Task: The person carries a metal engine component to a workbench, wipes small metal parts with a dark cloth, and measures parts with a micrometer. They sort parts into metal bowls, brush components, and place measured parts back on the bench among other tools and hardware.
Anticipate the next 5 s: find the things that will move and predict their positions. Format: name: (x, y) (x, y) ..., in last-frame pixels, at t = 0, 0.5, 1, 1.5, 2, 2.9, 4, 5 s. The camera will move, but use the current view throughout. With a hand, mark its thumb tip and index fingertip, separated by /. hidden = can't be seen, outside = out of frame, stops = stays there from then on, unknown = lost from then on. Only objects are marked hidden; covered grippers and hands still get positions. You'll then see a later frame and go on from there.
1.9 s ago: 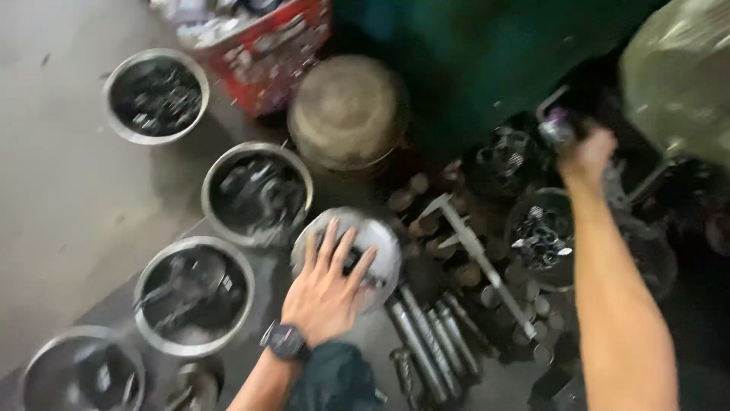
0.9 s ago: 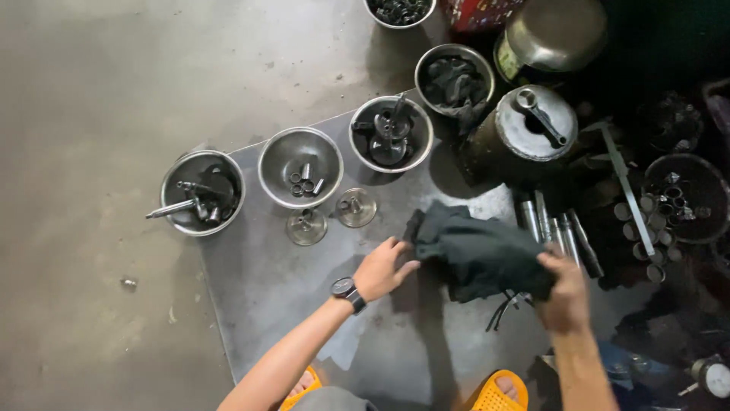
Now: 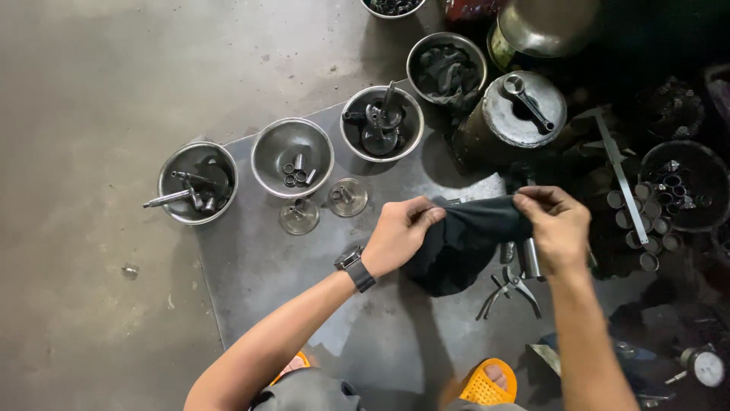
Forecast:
dark cloth: (462, 240) (441, 243) (473, 247) (459, 234) (458, 289) (464, 279) (408, 269) (408, 271)
shiny steel crank pin: (298, 162) (298, 162) (298, 162) (298, 162) (298, 162) hidden (375, 257) (378, 260)
left hand: (441, 214)/(438, 211) (439, 221)/(437, 229) (429, 240)/(437, 197) (428, 205)/(442, 193) (461, 271)/(451, 273) (305, 176)/(298, 175) (371, 270)/(376, 241) (377, 277)/(373, 251)
right hand: (518, 200)/(522, 191) (453, 248)/(456, 223) (524, 224)/(525, 221) (474, 318)/(476, 303) (462, 277)/(450, 264) (507, 301)/(487, 270) (402, 248)/(393, 247) (407, 271)/(400, 252)

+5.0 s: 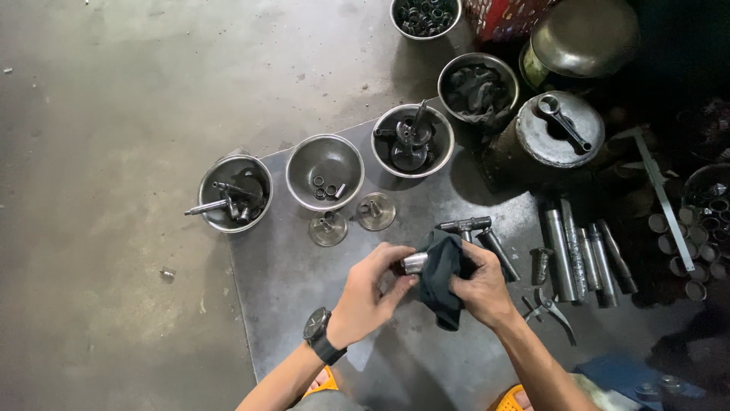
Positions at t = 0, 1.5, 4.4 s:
dark cloth: (443, 276) (443, 299) (468, 277)
shiny steel crank pin: (415, 263) (420, 283) (406, 209)
left hand: (415, 278)/(412, 254) (402, 299)/(417, 272) (418, 220)/(419, 213)
right hand: (441, 276)/(434, 258) (430, 252)/(420, 269) outside

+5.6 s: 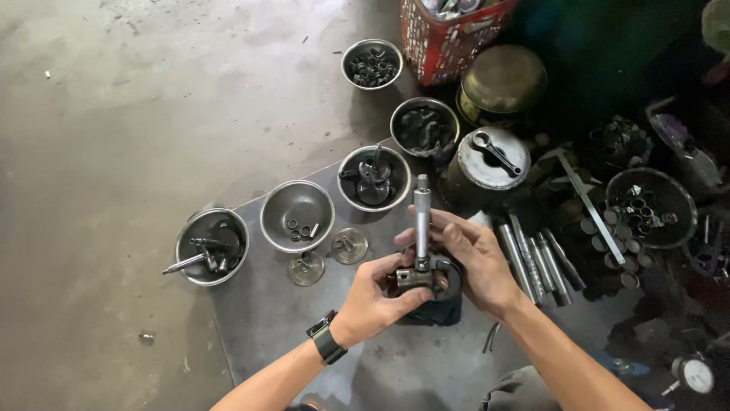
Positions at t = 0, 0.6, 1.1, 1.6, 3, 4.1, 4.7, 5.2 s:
micrometer: (424, 237) (426, 241) (424, 242) (423, 242) (422, 241) (428, 235) (448, 235) (508, 183)
shiny steel crank pin: (413, 279) (413, 283) (412, 283) (412, 283) (411, 281) (380, 251) (330, 228) (304, 217)
small needle bearing: (305, 231) (305, 231) (305, 231) (305, 231) (305, 231) (305, 231) (378, 222) (455, 213)
left hand: (427, 293)/(427, 272) (426, 298)/(414, 277) (426, 299)/(414, 275) (426, 300)/(411, 277) (424, 296)/(410, 275) (388, 262)/(379, 243) (305, 222)/(309, 208) (477, 239)/(466, 216)
right hand: (451, 225)/(413, 212) (439, 222)/(415, 222) (436, 224)/(410, 222) (432, 228)/(408, 219) (433, 220)/(407, 224) (434, 217)/(410, 224) (446, 226)/(436, 224) (534, 180)/(514, 171)

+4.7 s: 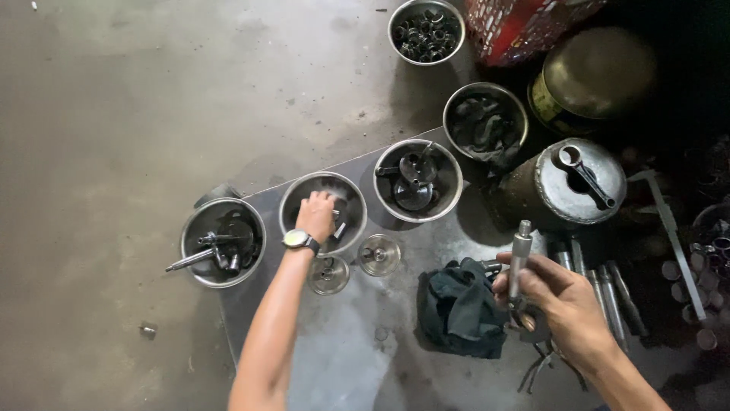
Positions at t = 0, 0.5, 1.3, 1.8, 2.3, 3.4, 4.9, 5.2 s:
micrometer: (519, 280) (636, 244) outside outside hidden hidden hidden hidden
shiny steel crank pin: (365, 241) (330, 213) stops
small needle bearing: (439, 260) (554, 272) hidden hidden hidden hidden (539, 298) (710, 289)
left hand: (329, 215)/(335, 200) (576, 311)/(560, 273) outside unknown
right hand: (521, 272)/(502, 260) (679, 248)/(644, 227) outside outside outside (441, 357)/(438, 347) (517, 301)/(536, 283) (684, 286)/(699, 281)

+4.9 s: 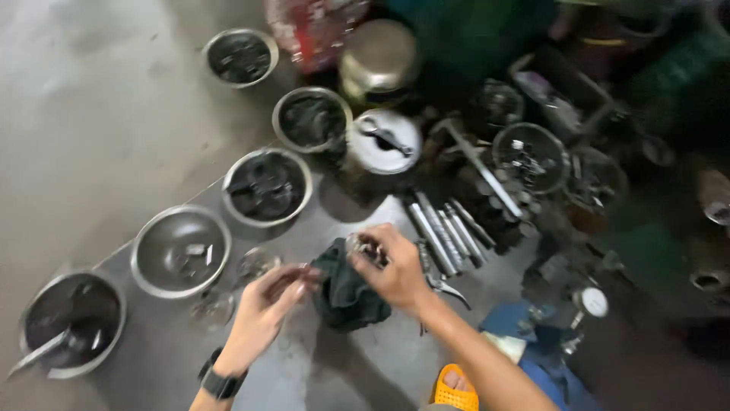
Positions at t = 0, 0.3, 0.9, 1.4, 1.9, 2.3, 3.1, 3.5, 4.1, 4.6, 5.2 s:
dark cloth: (348, 291) (348, 291) (348, 291) (343, 283) (326, 313) (335, 320) (317, 337) (316, 348) (345, 313) (335, 326) (313, 310)
small needle bearing: (365, 247) (503, 195) (454, 226) hidden hidden hidden hidden hidden hidden hidden hidden
small needle bearing: hidden (181, 261) (181, 261) (181, 261) (181, 261) (181, 261) (181, 261) (181, 261) (196, 255) (185, 257) (309, 276)
left hand: (299, 286)/(308, 272) (290, 306)/(299, 299) (298, 305)/(305, 300) (343, 295)/(328, 287) (246, 299)/(254, 291) (325, 339)/(321, 334) (291, 337)/(311, 335) (296, 345)/(321, 338) (309, 346)/(327, 343) (307, 341)/(316, 359) (266, 308)/(291, 284)
right hand: (355, 258)/(363, 236) (494, 200)/(502, 192) (442, 233)/(447, 218) (363, 295)/(371, 282) (387, 346)/(393, 347) (352, 300)/(344, 266) (198, 273)/(185, 271) (198, 274)/(193, 263) (201, 274)/(205, 266) (196, 266)/(197, 256) (303, 297)/(306, 282)

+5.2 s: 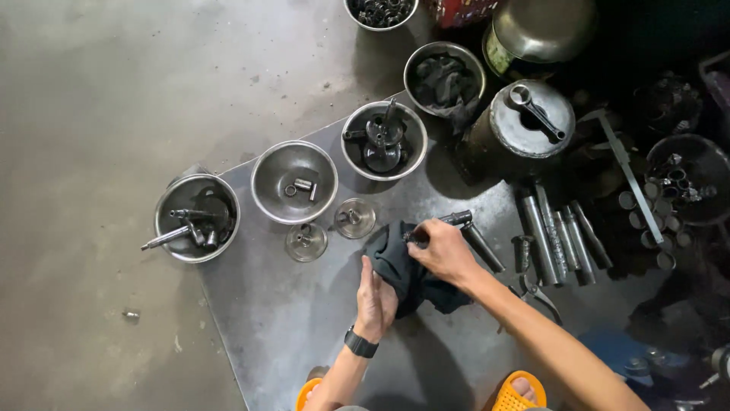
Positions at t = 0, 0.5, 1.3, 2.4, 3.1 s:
dark cloth: (408, 272) (398, 265) (411, 268) (402, 268) (436, 276)
small needle bearing: (413, 237) (401, 258) hidden hidden hidden
left hand: (366, 256)/(392, 241) (357, 254)/(402, 247) (382, 264)/(402, 255) (384, 303)/(365, 305) (426, 290)/(423, 272)
right hand: (404, 257)/(409, 242) (412, 266)/(408, 244) (414, 257)/(417, 250) (453, 274)/(442, 253) (494, 270)/(502, 229)

